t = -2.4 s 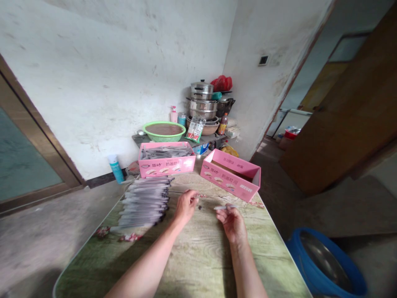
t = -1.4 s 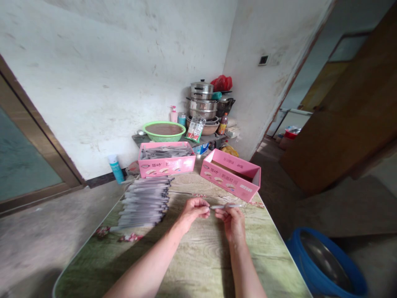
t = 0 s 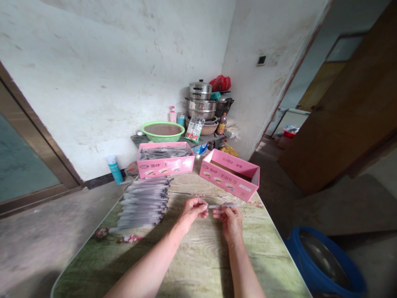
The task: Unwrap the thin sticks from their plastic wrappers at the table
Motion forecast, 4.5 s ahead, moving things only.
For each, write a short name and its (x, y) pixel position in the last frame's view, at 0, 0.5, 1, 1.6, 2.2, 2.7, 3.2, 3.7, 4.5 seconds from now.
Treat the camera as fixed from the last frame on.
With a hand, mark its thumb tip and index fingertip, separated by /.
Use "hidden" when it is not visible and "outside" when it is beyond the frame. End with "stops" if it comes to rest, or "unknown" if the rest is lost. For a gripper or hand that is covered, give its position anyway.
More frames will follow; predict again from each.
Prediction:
thin stick in translucent plastic sleeve: (221, 206) (222, 206) (220, 206) (221, 207) (220, 206) (221, 207) (221, 208) (221, 206) (214, 200)
left hand: (209, 205)/(208, 206) (207, 201)/(208, 203) (209, 204)/(209, 203) (210, 206)/(209, 201) (211, 208)/(210, 207) (211, 211)/(210, 209) (210, 215)/(211, 211) (211, 219)/(212, 214) (207, 211)/(207, 210)
right hand: (222, 206)/(224, 206) (222, 205)/(222, 207) (221, 205)/(222, 207) (222, 205)/(222, 207) (221, 205)/(222, 207) (221, 206)/(221, 209) (219, 206)/(219, 210) stops

